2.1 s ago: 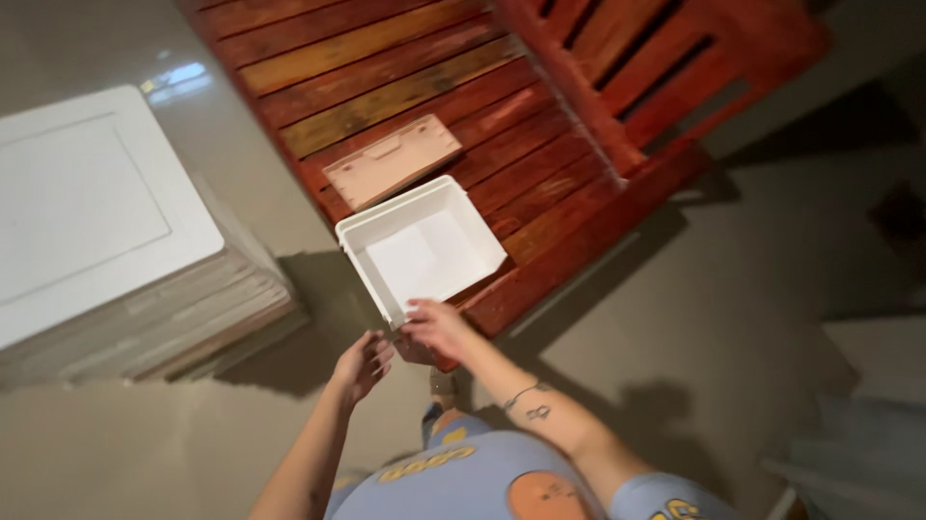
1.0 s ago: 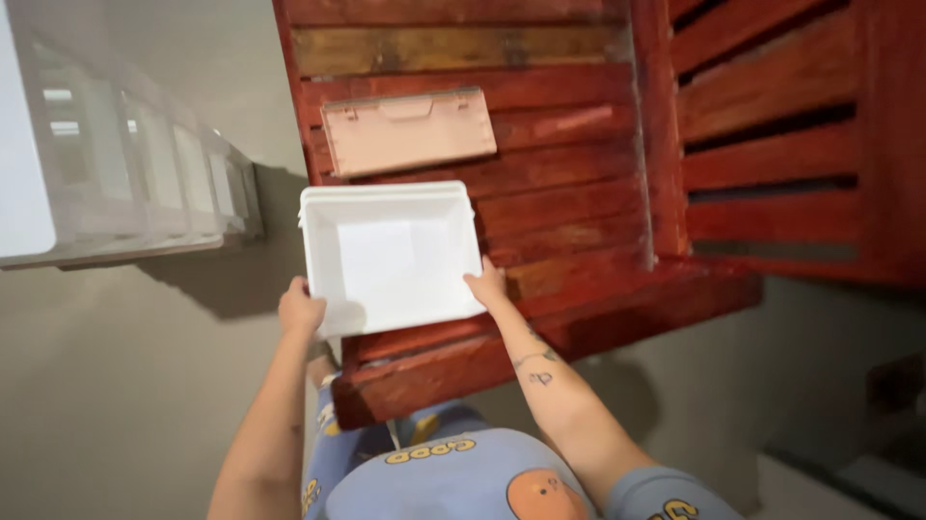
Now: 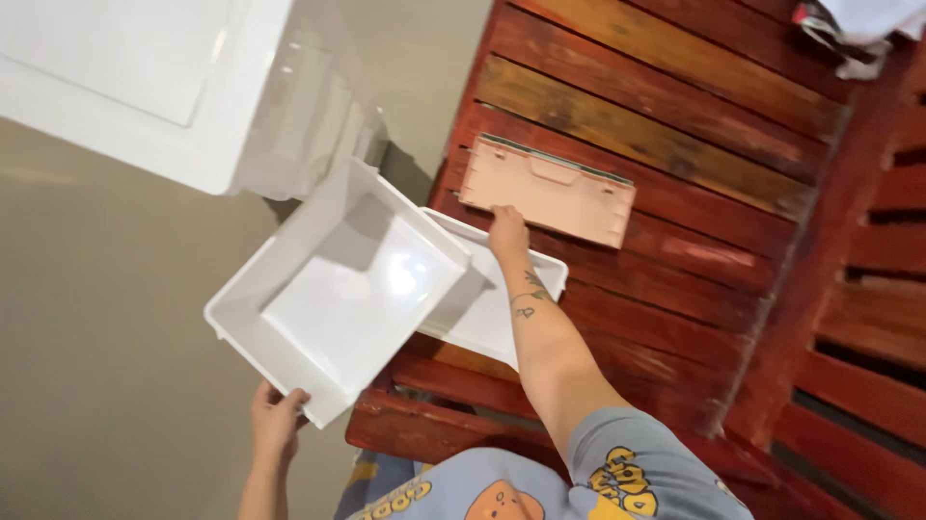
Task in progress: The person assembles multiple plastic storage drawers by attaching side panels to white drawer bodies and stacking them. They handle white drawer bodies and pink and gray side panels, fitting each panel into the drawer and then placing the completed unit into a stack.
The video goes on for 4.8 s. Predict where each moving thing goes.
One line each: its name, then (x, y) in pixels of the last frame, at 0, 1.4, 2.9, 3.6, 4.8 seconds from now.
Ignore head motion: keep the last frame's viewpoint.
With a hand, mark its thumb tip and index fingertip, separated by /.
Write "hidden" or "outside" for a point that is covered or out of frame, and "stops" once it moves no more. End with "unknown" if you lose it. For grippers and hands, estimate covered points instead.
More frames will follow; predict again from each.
white plastic drawer body: (342, 292) outside outside outside outside
pink drawer front panel: (548, 192) (140, 409) outside outside outside
left hand: (304, 395)/(297, 378) outside outside outside outside
right hand: (499, 218)/(493, 207) outside outside outside outside

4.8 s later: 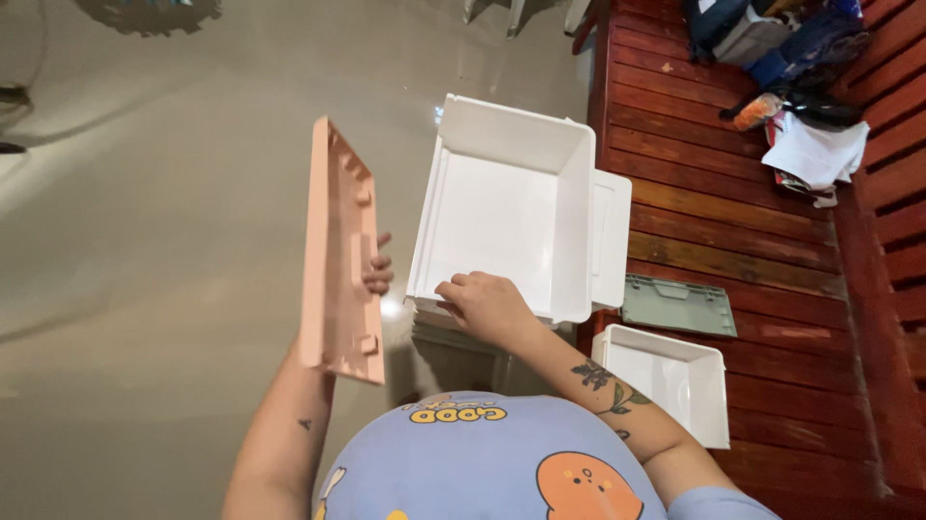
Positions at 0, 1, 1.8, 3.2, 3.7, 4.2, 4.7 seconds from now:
white plastic drawer body: (503, 214) (489, 238) (489, 238) (496, 231) (490, 250) (481, 246) (482, 245)
pink drawer front panel: (343, 251) (397, 217) (397, 213) (395, 229) (406, 227) (403, 218) (399, 215)
left hand: (345, 234)/(386, 239) (381, 260)/(377, 235) (382, 309)/(376, 236) (385, 288)/(375, 234) (394, 295)/(384, 239) stops
right hand: (441, 303)/(443, 296) (392, 227)/(388, 216) (427, 346)/(427, 312) (422, 348)/(426, 343) (441, 172)/(439, 159) (484, 136)/(455, 118) (487, 139)/(453, 119)

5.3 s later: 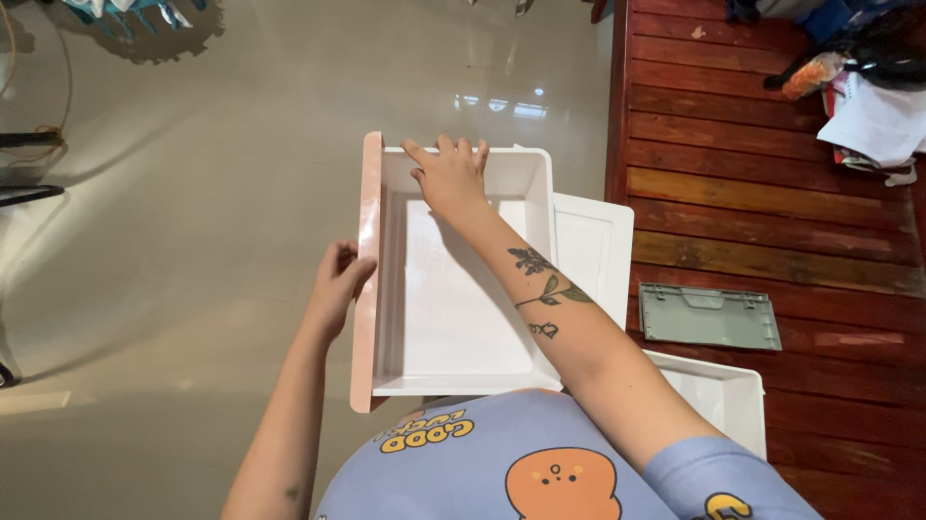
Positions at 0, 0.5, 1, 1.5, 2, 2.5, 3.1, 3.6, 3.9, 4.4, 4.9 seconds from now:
white plastic drawer body: (463, 274) (453, 283) (453, 287) (454, 288) (449, 288) (443, 293) (444, 140) (441, 230) (437, 235) (443, 228) (465, 237)
pink drawer front panel: (368, 272) (356, 278) (360, 281) (357, 284) (353, 284) (345, 289) (311, 101) (329, 234) (340, 241) (348, 221) (372, 221)
left hand: (370, 261)/(361, 251) (370, 249)/(364, 189) (376, 250)/(361, 182) (373, 251)/(359, 187) (365, 256)/(360, 193) (337, 228)/(340, 224) (287, 159)/(288, 107) (304, 212)/(333, 180) (340, 266)/(341, 227) (354, 274)/(351, 249) (338, 256)/(362, 254)
right hand: (416, 173)/(406, 146) (430, 170)/(401, 157) (422, 169)/(394, 156) (420, 169)/(393, 159) (424, 170)/(389, 159) (420, 171)/(417, 169) (438, 147)/(407, 129) (403, 328)/(389, 318) (407, 341)/(383, 333) (394, 337)/(380, 313) (394, 345)/(376, 325)

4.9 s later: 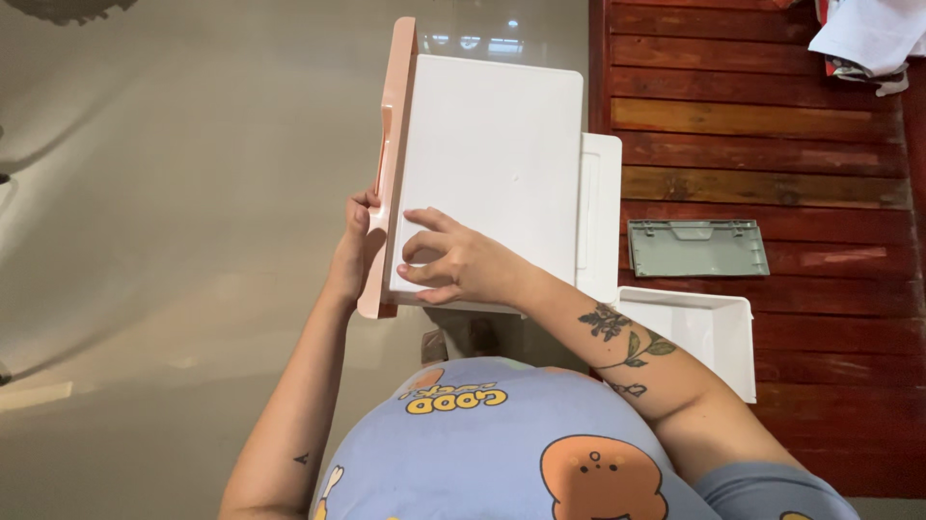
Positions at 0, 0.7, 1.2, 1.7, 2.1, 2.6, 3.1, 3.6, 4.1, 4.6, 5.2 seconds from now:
white plastic drawer body: (489, 181) (491, 182) (482, 173) (481, 188) (481, 186) (479, 191) (475, 226) (473, 252) (470, 260) (509, 216) (513, 276)
pink drawer front panel: (388, 169) (392, 169) (377, 164) (378, 175) (378, 174) (379, 180) (382, 217) (384, 257) (378, 261) (426, 216) (487, 250)
left hand: (355, 211)/(377, 206) (419, 293)/(375, 254) (402, 280)/(370, 255) (398, 286)/(365, 261) (408, 288)/(368, 258) (391, 294)/(356, 262) (417, 263)/(360, 211) (411, 150)/(370, 118) (411, 158)/(371, 124) (408, 209)/(422, 223) (426, 261)/(428, 243)
right hand: (425, 300)/(405, 280) (400, 250)/(371, 234) (377, 258)/(358, 253) (384, 263)/(355, 260) (376, 262)/(360, 259) (388, 257)/(359, 251) (400, 86)/(373, 61) (373, 95)/(365, 104) (369, 108)/(367, 89) (410, 68)/(419, 37) (640, 199)/(641, 168)

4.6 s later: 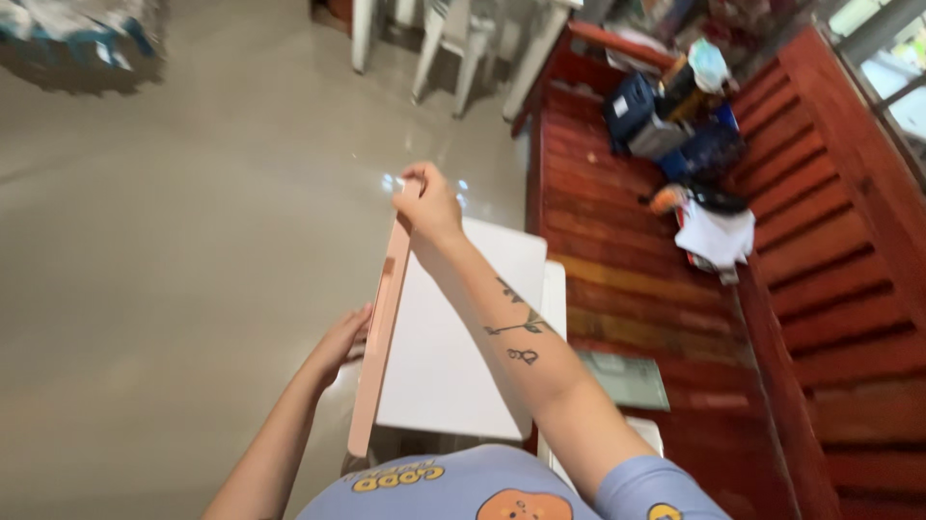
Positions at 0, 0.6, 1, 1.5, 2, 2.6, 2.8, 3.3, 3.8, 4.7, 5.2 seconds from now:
white plastic drawer body: (456, 329) (455, 383) (427, 378) (390, 398) (376, 403) (377, 391) (376, 392) (380, 394) (381, 384) (385, 375) hidden
pink drawer front panel: (382, 318) (434, 359) (404, 449) (383, 461) (371, 463) (368, 450) (368, 452) (373, 450) (377, 428) (380, 404) (390, 358)
left hand: (365, 308)/(374, 323) (375, 359)/(377, 342) (379, 446)/(380, 428) (340, 440)/(326, 398) (295, 444)/(297, 408) (297, 417)/(304, 385) (301, 416)/(304, 383) (302, 415)/(309, 386) (307, 398)/(318, 365) (286, 409)/(322, 409) (308, 386)/(342, 387)
right hand: (398, 200)/(409, 179) (564, 332)/(566, 308) (488, 435)/(505, 407) (462, 459)/(466, 436) (450, 442)/(452, 415) (440, 432)/(452, 409) (441, 438)/(451, 412) (443, 433)/(450, 402) (440, 415)/(446, 389) (456, 415)/(424, 404) (458, 391)/(427, 387)

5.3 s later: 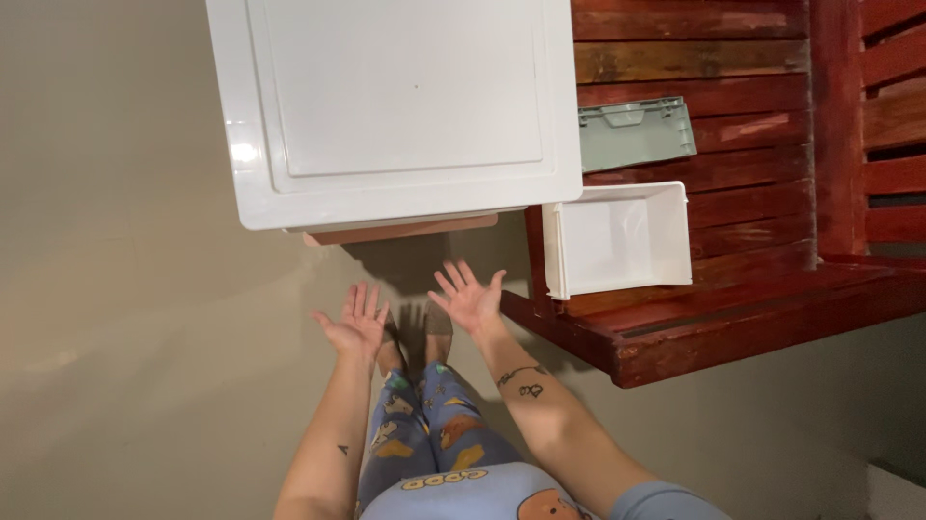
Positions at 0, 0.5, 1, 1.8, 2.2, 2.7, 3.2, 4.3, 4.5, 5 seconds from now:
pink drawer front panel: (402, 230) (404, 236) (419, 213) stops
white plastic drawer body: (618, 240) (618, 240) (618, 240) (618, 240) (618, 240) (630, 253) (646, 261) (652, 258) (662, 257) (672, 246)
gray drawer front panel: (632, 134) (632, 134) (632, 134) (632, 134) (632, 134) (632, 134) (661, 152) (724, 210) (725, 212) (781, 208)
left hand: (309, 310)/(354, 284) (293, 293)/(337, 251) (383, 295)/(414, 285) (627, 313)/(637, 307) (650, 295)/(653, 298) (629, 284)/(608, 275) (639, 297)/(630, 297) (651, 282)/(644, 271) (662, 263)/(652, 267) (688, 318)/(671, 302)
right hand: (508, 269)/(460, 259) (507, 254)/(459, 234) (516, 282)/(467, 271) (723, 310)/(693, 303) (739, 279)/(720, 270) (709, 233)/(703, 224) (693, 187)/(682, 174) (787, 256)/(774, 250) (792, 264)/(780, 257) (896, 310)/(892, 308)

